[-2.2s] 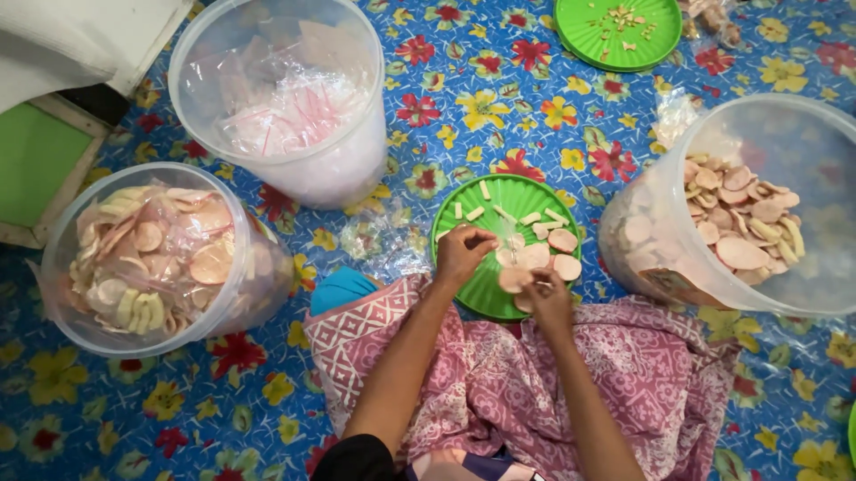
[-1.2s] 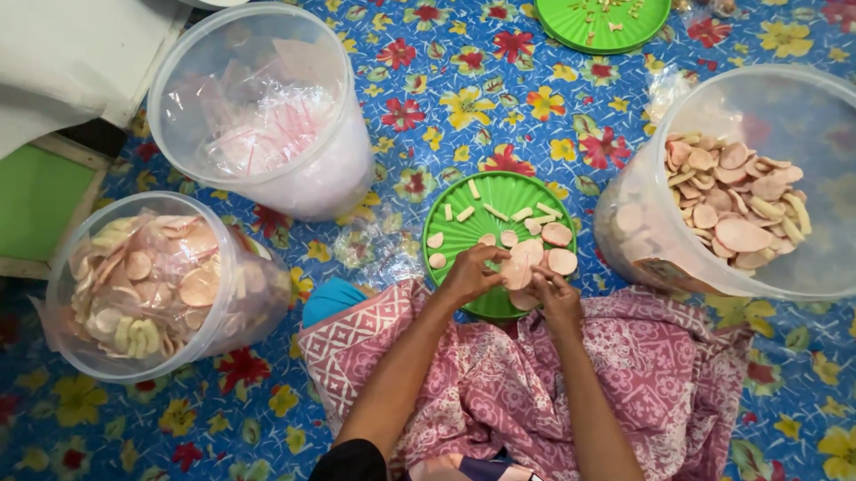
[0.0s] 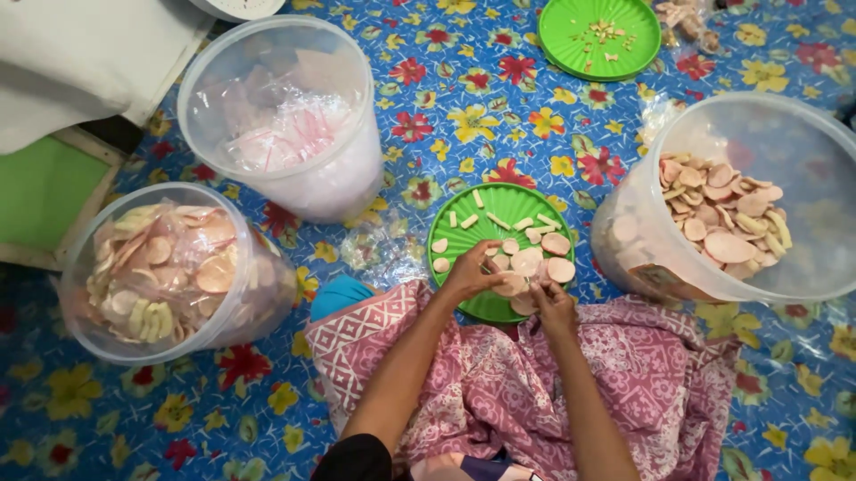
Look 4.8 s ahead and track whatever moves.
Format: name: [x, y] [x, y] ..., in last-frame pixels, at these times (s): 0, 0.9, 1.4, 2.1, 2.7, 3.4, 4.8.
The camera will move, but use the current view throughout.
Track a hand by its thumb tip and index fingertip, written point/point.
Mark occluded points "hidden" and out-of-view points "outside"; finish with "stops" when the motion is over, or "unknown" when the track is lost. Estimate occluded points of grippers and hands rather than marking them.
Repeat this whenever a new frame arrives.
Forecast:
small clear bag with a pink cracker: [514, 279] [496, 260] [109, 226] [126, 262] stops
small clear plastic bag: hidden hidden hidden hidden hidden [398, 192] [508, 279]
left hand: [505, 279]/[501, 242] [486, 264]/[484, 251] [108, 254]/[98, 255] [390, 206]/[395, 205] [381, 223]/[386, 224] [379, 186]/[374, 186] [502, 280]/[501, 277]

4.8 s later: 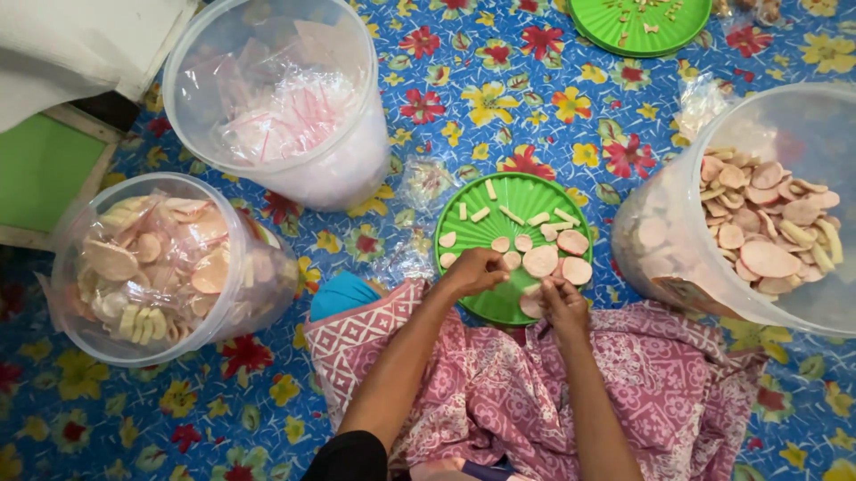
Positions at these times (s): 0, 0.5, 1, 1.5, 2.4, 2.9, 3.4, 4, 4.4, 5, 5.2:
small clear plastic bag: [515, 278] [490, 276] [528, 290] [527, 292] [516, 282] [530, 281] [518, 294] [508, 262] [509, 260] stops
left hand: [509, 280]/[507, 277] [493, 267]/[495, 249] [528, 292]/[522, 291] [525, 294]/[515, 294] [510, 269]/[521, 259] [519, 282]/[523, 264] [516, 296]/[518, 287] [506, 258]/[505, 250] [505, 257]/[505, 250] [504, 247]/[504, 241] [503, 245]/[502, 239]
right hand: [546, 283]/[545, 280] [541, 285]/[540, 281] [531, 290]/[529, 288] [525, 297]/[525, 295] [532, 288]/[537, 278] [529, 294]/[528, 285] [527, 297]/[528, 285] [552, 313]/[554, 296] [568, 277]/[566, 261] [568, 248]/[565, 235] [554, 263]/[550, 250]

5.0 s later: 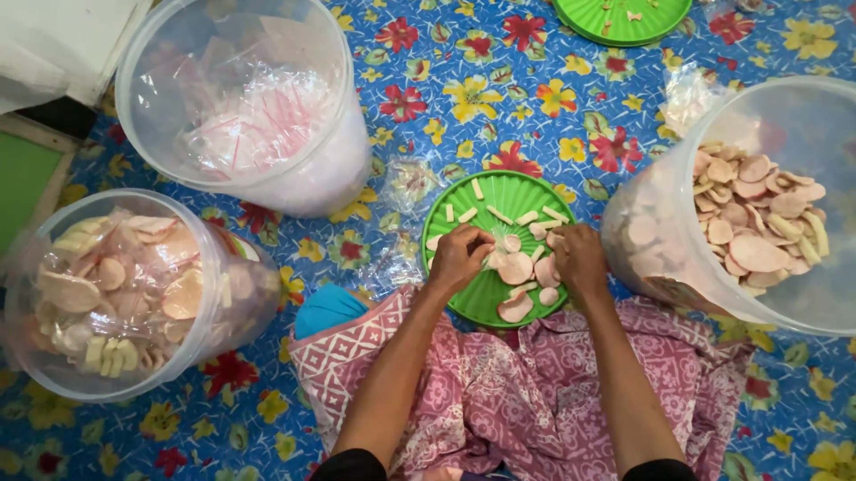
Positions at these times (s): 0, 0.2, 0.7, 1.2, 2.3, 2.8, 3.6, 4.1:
small clear plastic bag: [496, 255] [496, 256] [500, 272] [502, 284] [502, 267] [486, 240] [496, 277] [499, 284]
round pink cracker: [516, 267] [516, 267] [516, 267] [516, 267] [499, 279] stops
bunch of pale yellow cracker sticks: hidden hidden [498, 216] [498, 216] [498, 216] [494, 221] [506, 281] [503, 292]
left hand: [493, 248]/[492, 243] [491, 247]/[490, 241] [497, 266]/[498, 258] [501, 284]/[502, 276] [496, 264]/[499, 250] [485, 243]/[483, 227] [493, 271]/[498, 255] [498, 278]/[505, 266]
right hand: [556, 244]/[553, 231] [543, 259]/[539, 246] [545, 280]/[549, 270] [536, 288]/[539, 279] [517, 273]/[523, 254] [504, 232]/[501, 221] [520, 295]/[522, 282] [517, 296]/[517, 284]

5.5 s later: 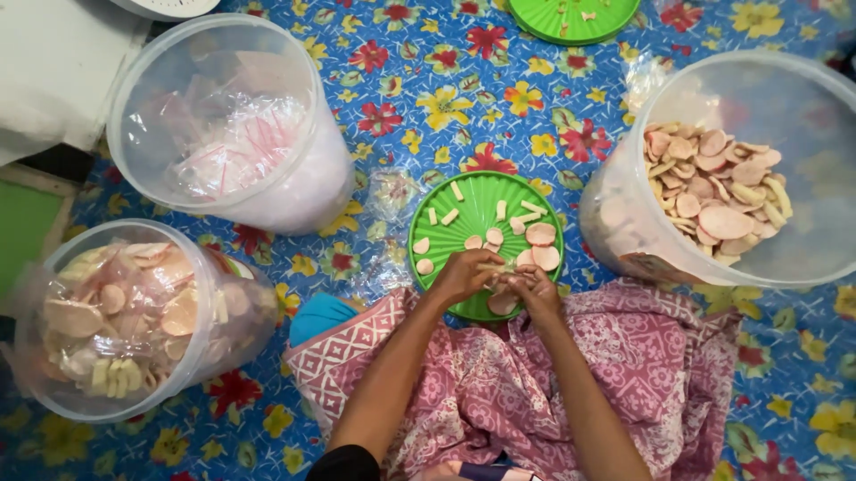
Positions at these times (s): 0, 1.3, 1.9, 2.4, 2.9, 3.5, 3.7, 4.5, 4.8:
small clear plastic bag: [500, 278] [455, 228] [496, 275] [499, 279] [501, 278] [495, 276] [495, 278] [499, 288] [501, 288]
bunch of pale yellow cracker sticks: [498, 271] [436, 223] [495, 272] [499, 277] [501, 271] [494, 267] [493, 270] [501, 284] [503, 284]
left hand: [500, 277]/[508, 263] [454, 224]/[452, 208] [487, 270]/[494, 250] [493, 284]/[502, 255] [498, 281]/[500, 263] [493, 270]/[496, 249] [497, 277]/[499, 249] [500, 296]/[497, 281] [501, 292]/[497, 285]
right hand: [509, 278]/[516, 267] [489, 260]/[491, 246] [519, 281]/[521, 270] [522, 281]/[524, 269] [516, 278]/[517, 269] [515, 276]/[516, 266] [514, 277]/[514, 268] [514, 283]/[517, 274] [514, 282]/[520, 271]

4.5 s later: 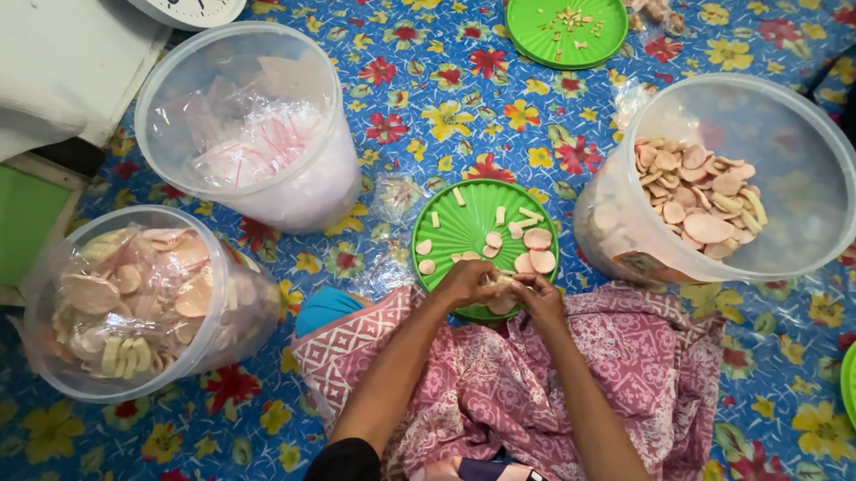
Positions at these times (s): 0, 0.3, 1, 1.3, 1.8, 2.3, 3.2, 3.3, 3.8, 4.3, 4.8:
small clear plastic bag: [499, 289] [501, 288] [495, 288] [496, 287] [497, 288] [491, 290] [495, 286] [493, 286] [492, 284] [460, 249] [88, 269]
bunch of pale yellow cracker sticks: [502, 282] [503, 283] [497, 282] [499, 280] [496, 288] [490, 293] [496, 286] [492, 287] [491, 286] [460, 249] [87, 272]
left hand: [500, 295]/[497, 281] [500, 292]/[497, 285] [503, 280]/[495, 278] [496, 285]/[498, 274] [500, 280]/[499, 271] [496, 282]/[497, 274] [501, 280]/[495, 279] [498, 278]/[490, 277] [496, 283]/[497, 268] [466, 245]/[461, 222] [88, 272]/[15, 258]
right hand: [513, 284]/[516, 276] [513, 283]/[519, 273] [505, 287]/[515, 270] [509, 281]/[520, 266] [511, 283]/[519, 264] [506, 291]/[515, 269] [497, 291]/[502, 291] [498, 288]/[503, 290] [513, 279]/[511, 285] [520, 275]/[520, 269] [511, 283]/[511, 274]

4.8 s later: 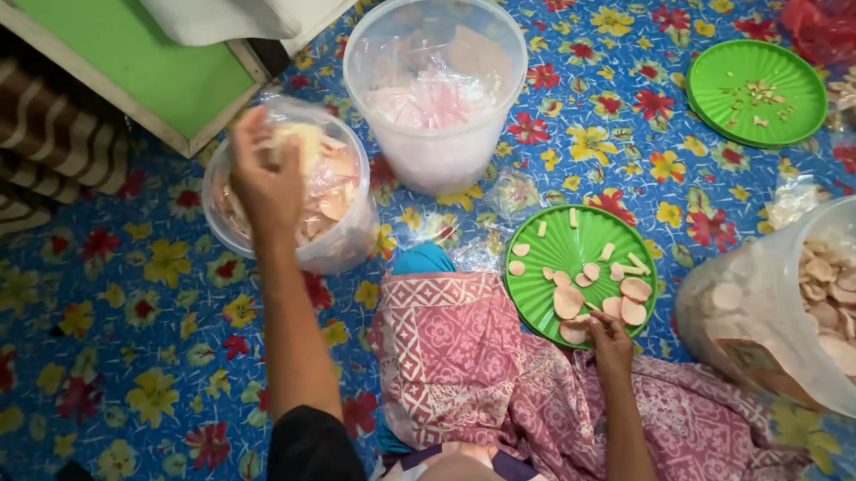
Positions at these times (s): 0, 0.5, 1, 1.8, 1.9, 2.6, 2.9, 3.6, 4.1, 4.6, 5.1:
small clear plastic bag: [294, 140] [282, 165] [272, 176] stops
small clear plastic bag: [514, 195] [514, 195] [514, 195] [516, 194] [516, 192] [543, 196] [561, 314] [524, 277] [581, 321] [578, 313] [583, 327]
bunch of pale yellow cracker sticks: [296, 142] [281, 161] [271, 176] stops
left hand: [297, 142]/[263, 108] [300, 165]/[290, 154] [514, 198]/[515, 184] [506, 208]/[504, 199] [503, 204]/[505, 198] [525, 180]/[528, 178] [560, 292]/[569, 291] [531, 247]/[529, 239] [586, 303]/[591, 300] [577, 282]/[578, 282] [589, 315]/[589, 309]

